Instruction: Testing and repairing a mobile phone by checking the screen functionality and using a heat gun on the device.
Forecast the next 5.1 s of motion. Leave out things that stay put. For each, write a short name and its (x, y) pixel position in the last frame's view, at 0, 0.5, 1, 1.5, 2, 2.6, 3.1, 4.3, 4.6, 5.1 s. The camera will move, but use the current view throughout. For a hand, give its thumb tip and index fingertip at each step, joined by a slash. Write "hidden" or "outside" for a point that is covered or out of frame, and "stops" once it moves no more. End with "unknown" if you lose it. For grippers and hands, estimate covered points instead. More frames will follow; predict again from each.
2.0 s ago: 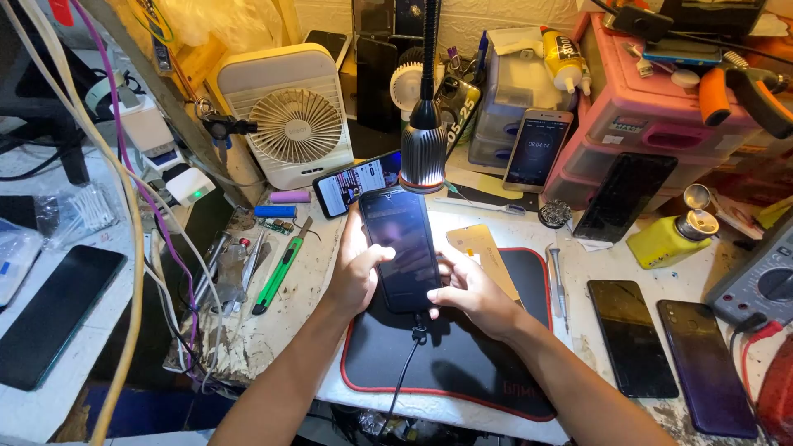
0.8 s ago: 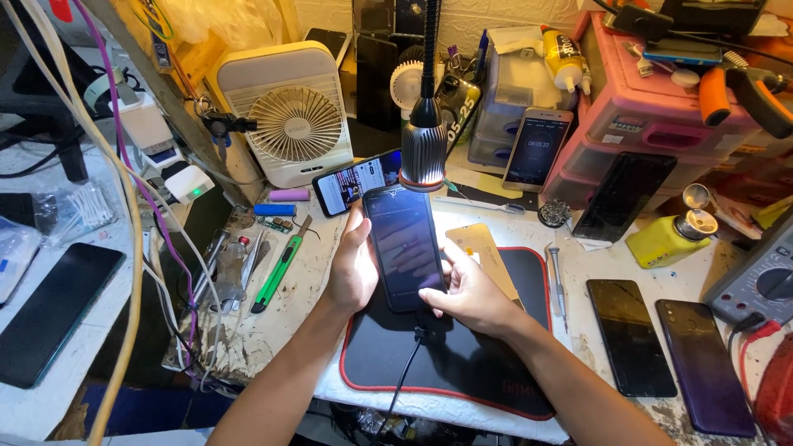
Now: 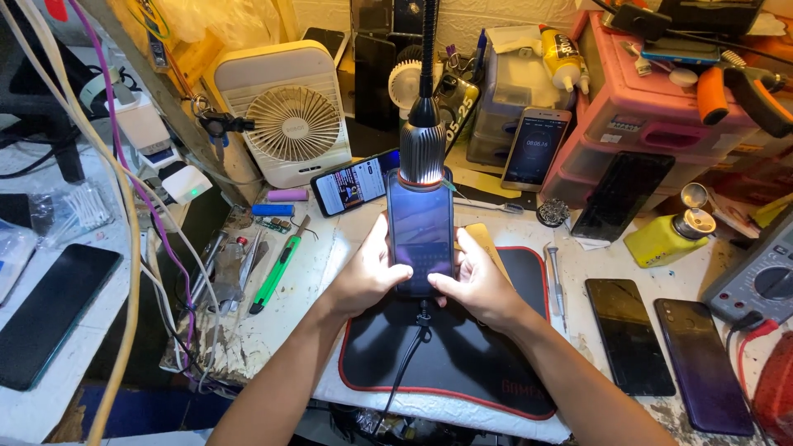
left hand: (415, 273)/(402, 198) (417, 270)/(406, 202) (420, 271)/(405, 204) (420, 269)/(399, 203) (417, 272)/(401, 204) (423, 281)/(391, 203) (435, 274)/(382, 203) (425, 270)/(387, 204) (428, 272)/(386, 204) (429, 279)/(397, 205)
right hand: (423, 281)/(429, 228) (429, 273)/(430, 225) (433, 274)/(430, 224) (431, 282)/(429, 226) (433, 284)/(430, 226) (425, 283)/(429, 230) (424, 281)/(428, 228) (430, 273)/(426, 227) (426, 277)/(421, 226) (433, 257)/(423, 231)

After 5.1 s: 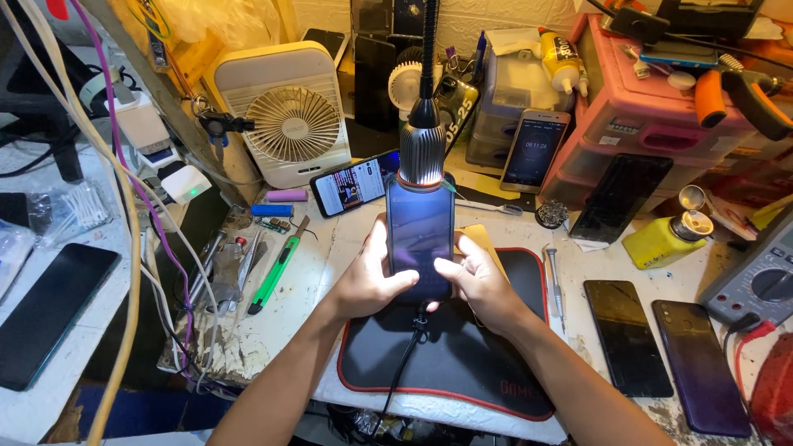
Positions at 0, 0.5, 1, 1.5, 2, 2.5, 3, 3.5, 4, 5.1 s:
left hand: (428, 280)/(397, 206) (402, 229)/(405, 210) (381, 227)/(385, 196) (381, 219)/(415, 199) (371, 220)/(409, 206) (377, 224)/(404, 215) (412, 230)/(387, 202) (404, 239)/(392, 199) stops
right hand: (433, 258)/(423, 232) (428, 276)/(423, 232) (431, 297)/(416, 239) (433, 291)/(419, 236) stops

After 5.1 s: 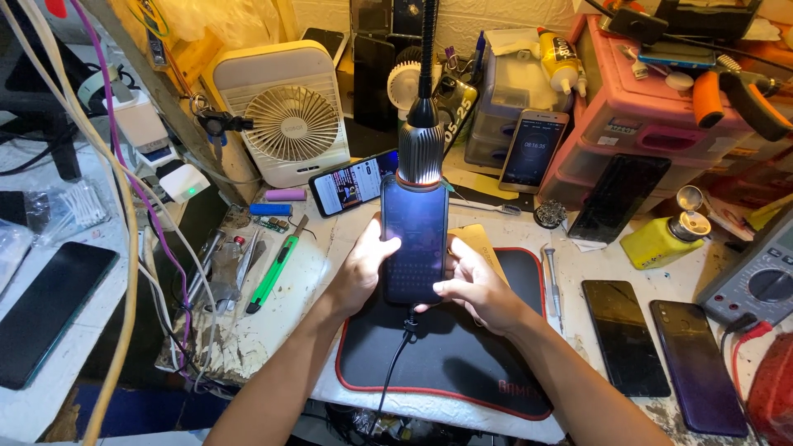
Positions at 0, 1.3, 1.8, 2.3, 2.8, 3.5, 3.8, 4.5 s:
left hand: (406, 237)/(396, 195) (364, 223)/(406, 210) stops
right hand: (429, 288)/(419, 238) (431, 263)/(420, 230) stops

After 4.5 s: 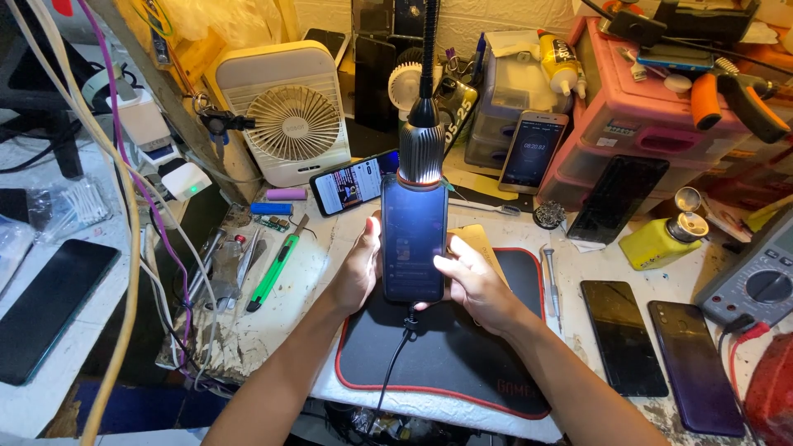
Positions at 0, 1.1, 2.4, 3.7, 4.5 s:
left hand: (370, 219)/(411, 208) (366, 219)/(409, 208) (421, 260)/(412, 219) (418, 281)/(396, 200) (411, 282)/(398, 201)
right hand: (432, 257)/(421, 229) (417, 293)/(419, 235) (420, 287)/(419, 233) (425, 269)/(426, 228) (423, 278)/(426, 231)

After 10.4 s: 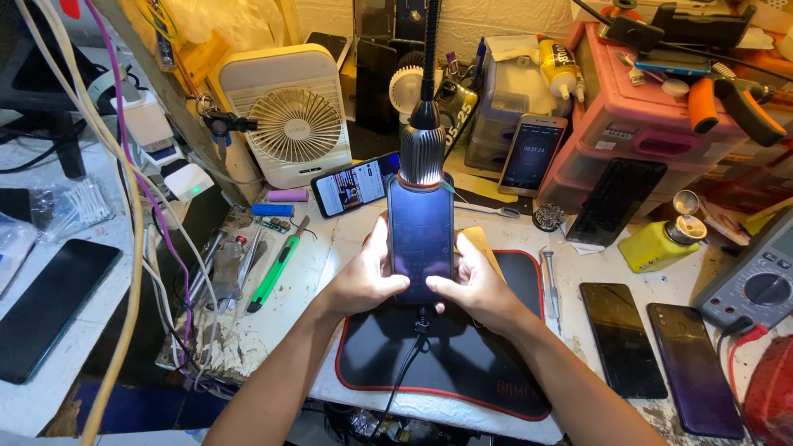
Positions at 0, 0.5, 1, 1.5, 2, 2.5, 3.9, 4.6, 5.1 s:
black smartphone with charging cable: (421, 240) (423, 241) (418, 240) (418, 240) (418, 241) (420, 242) (372, 263) (378, 261) (381, 263)
phone display panel with metallic back: (481, 266) (481, 266) (481, 266) (481, 266) (481, 266) (481, 266) (484, 283) (471, 267) (481, 271)
left hand: (415, 286)/(395, 203) (419, 283)/(393, 201) (442, 283)/(388, 203) (435, 281)/(392, 205) (422, 267)/(398, 208) (433, 278)/(392, 206) (354, 201)/(359, 229) (364, 208)/(363, 213) (381, 226)/(366, 214)
right hand: (424, 282)/(427, 231) (423, 281)/(426, 238) (425, 278)/(424, 230) (426, 274)/(423, 228) (423, 277)/(420, 228) (431, 256)/(422, 227) (462, 288)/(485, 230) (469, 245)/(470, 241) (476, 247)/(475, 231)

